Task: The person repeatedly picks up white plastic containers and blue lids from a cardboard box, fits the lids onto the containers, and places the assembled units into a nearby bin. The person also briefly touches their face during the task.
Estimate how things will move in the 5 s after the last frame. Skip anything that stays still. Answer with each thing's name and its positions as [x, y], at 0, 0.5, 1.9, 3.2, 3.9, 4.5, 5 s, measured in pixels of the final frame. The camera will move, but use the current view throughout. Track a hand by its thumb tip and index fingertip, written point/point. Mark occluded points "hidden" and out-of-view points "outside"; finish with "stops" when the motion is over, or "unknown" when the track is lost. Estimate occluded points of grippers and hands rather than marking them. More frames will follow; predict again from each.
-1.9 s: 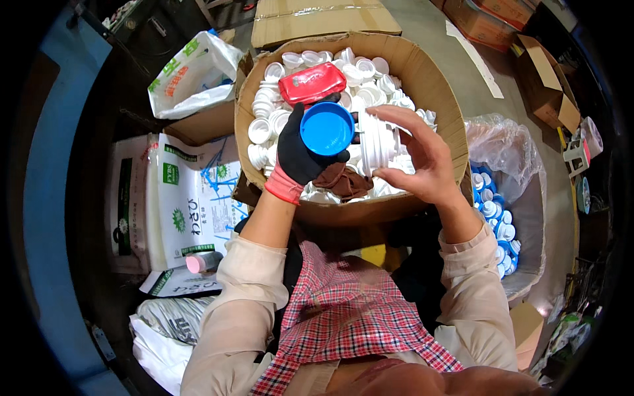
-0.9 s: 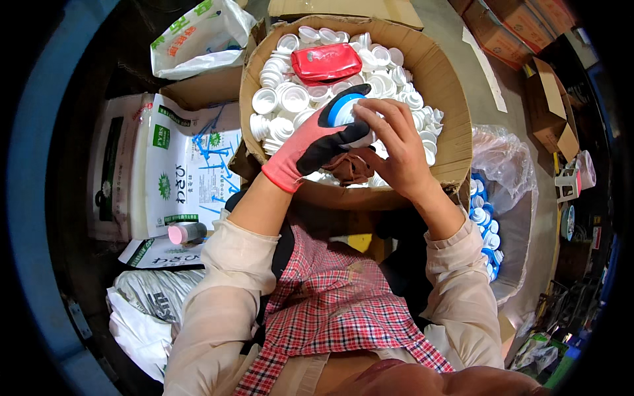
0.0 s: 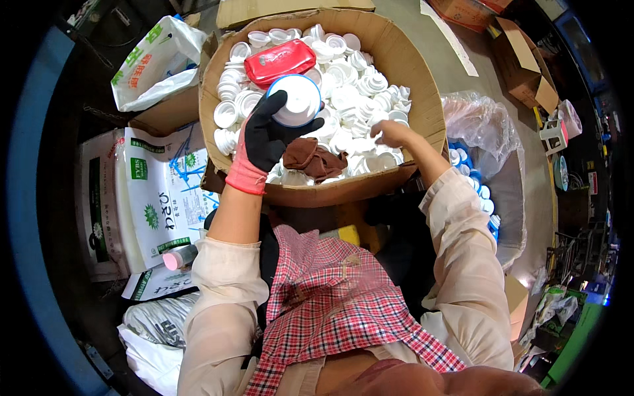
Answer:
left hand: [276, 96]/[295, 82] [297, 111]/[302, 91] [338, 150]/[341, 136] [332, 161]/[330, 153] [324, 156]/[321, 149] [323, 156]/[322, 151] [327, 158]/[324, 155]
right hand: [377, 143]/[371, 134] [340, 114]/[331, 92] [461, 252]/[469, 250] [342, 167]/[334, 161] [332, 164]/[332, 154] [333, 158]/[332, 151] [335, 158]/[336, 154]

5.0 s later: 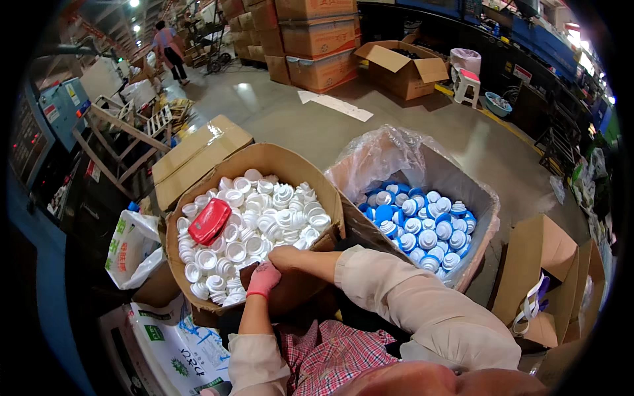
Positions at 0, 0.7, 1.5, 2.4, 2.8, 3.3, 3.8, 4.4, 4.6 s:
left hand: [275, 270]/[275, 269] [391, 262]/[396, 244] [404, 346]/[413, 333] [412, 370]/[423, 356] [408, 378]/[420, 364] [419, 366]/[430, 349] [429, 366]/[437, 346] [443, 391]/[458, 373] [447, 376]/[461, 358]

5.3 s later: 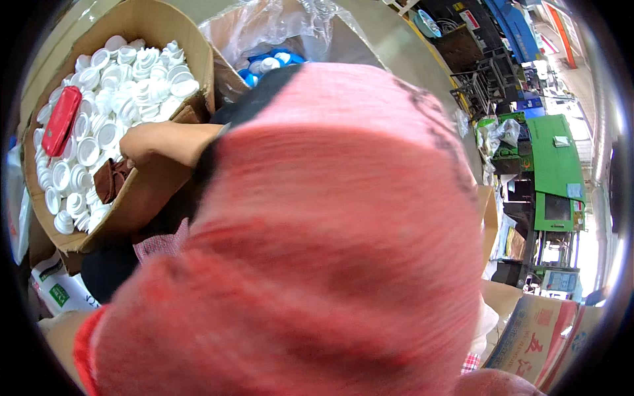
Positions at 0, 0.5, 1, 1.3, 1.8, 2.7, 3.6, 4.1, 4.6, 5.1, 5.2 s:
blue plastic lid: hidden hidden [107, 263] [107, 263] [105, 261] [101, 258] [72, 155] [30, 182] [46, 169] [64, 170] [60, 167]
brown cloth: [112, 178] [112, 178] [112, 178] [112, 178] [112, 178] [112, 178] [112, 178] [109, 189] [65, 194] [74, 163] [78, 163]
left hand: [346, 284]/[354, 253] [63, 208]/[54, 189] [102, 278]/[92, 276] [119, 266]/[104, 258] [117, 258]/[111, 256] [107, 256]/[101, 261] [61, 167]/[63, 153] unknown
right hand: [130, 167]/[131, 161] [136, 160]/[133, 158] [139, 159]/[138, 159] [79, 174]/[82, 165] unknown

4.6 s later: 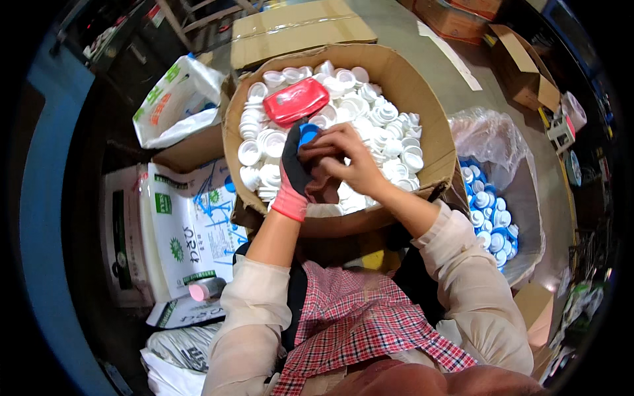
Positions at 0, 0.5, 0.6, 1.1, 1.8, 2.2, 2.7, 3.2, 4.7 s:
blue plastic lid: [309, 137] [337, 159] [339, 156] [297, 137] [299, 141] [300, 141] [319, 139] [319, 140] [324, 158]
white ridged plastic container: hidden hidden hidden hidden hidden [359, 138] [376, 126] [391, 128] [365, 179]
brown cloth: [323, 175] [354, 165] [351, 165] [339, 199] stops
left hand: [307, 143]/[308, 129] [340, 149]/[345, 133] [339, 142]/[347, 130] [258, 127]/[295, 108] [257, 128]/[301, 114] [264, 125]/[309, 115] [284, 123]/[328, 113] [284, 125]/[325, 116] [308, 148]/[315, 127]
right hand: [327, 162]/[322, 144] [349, 158]/[343, 140] [356, 151]/[352, 136] [343, 178]/[339, 163] [365, 193]/[354, 166] [365, 149]/[362, 127] [398, 126]/[373, 114] [418, 111]/[395, 104] [385, 192]/[360, 175]

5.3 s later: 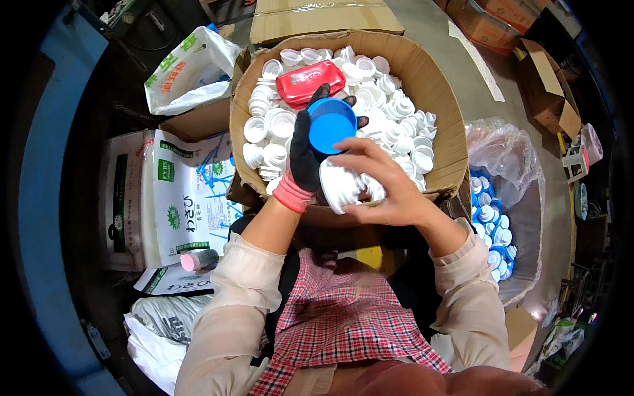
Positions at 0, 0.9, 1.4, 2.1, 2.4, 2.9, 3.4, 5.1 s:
blue plastic lid: [332, 126] [340, 146] [352, 139] [362, 137] [373, 132] [364, 127] [454, 160] hidden
white ridged plastic container: [347, 185] [351, 151] [358, 150] [364, 146] [374, 139] [364, 131] [447, 163] hidden
left hand: [300, 113]/[338, 98] [328, 129]/[359, 119] [359, 159]/[363, 129] [362, 152]/[363, 123] [359, 151]/[357, 136] [351, 137]/[360, 132] [342, 137]/[347, 130] [257, 135]/[262, 127]
right hand: [356, 205]/[340, 162] [367, 173]/[352, 138] [363, 173]/[369, 122] [369, 166]/[375, 116] [372, 161]/[382, 117] [373, 152]/[381, 114] [447, 181]/[459, 154] [420, 228]/[419, 214]

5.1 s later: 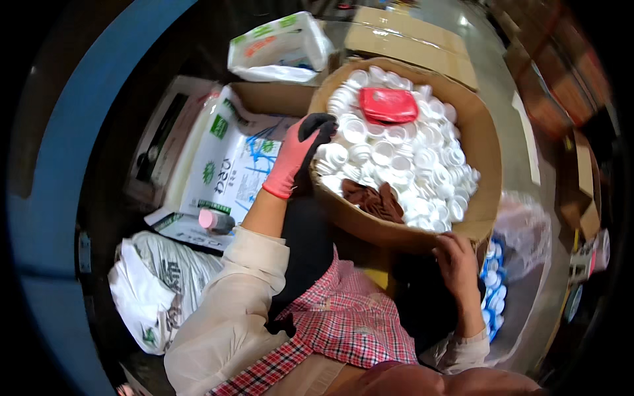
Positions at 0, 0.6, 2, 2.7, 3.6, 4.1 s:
blue plastic lid: hidden [286, 146] [380, 121] [396, 152] [384, 136] [381, 137]
brown cloth: [373, 200] [373, 200] [368, 193] [413, 173] [378, 198] [378, 198]
left hand: [327, 128]/[332, 122] [284, 149]/[271, 135] [358, 101]/[388, 102] [407, 160]/[412, 144] [352, 101]/[401, 112] [359, 107]/[400, 116]
right hand: [440, 252]/[443, 239] [378, 237]/[378, 216] [381, 198]/[382, 193] [418, 182]/[418, 168] [439, 192]/[444, 194] [451, 156]/[447, 145]

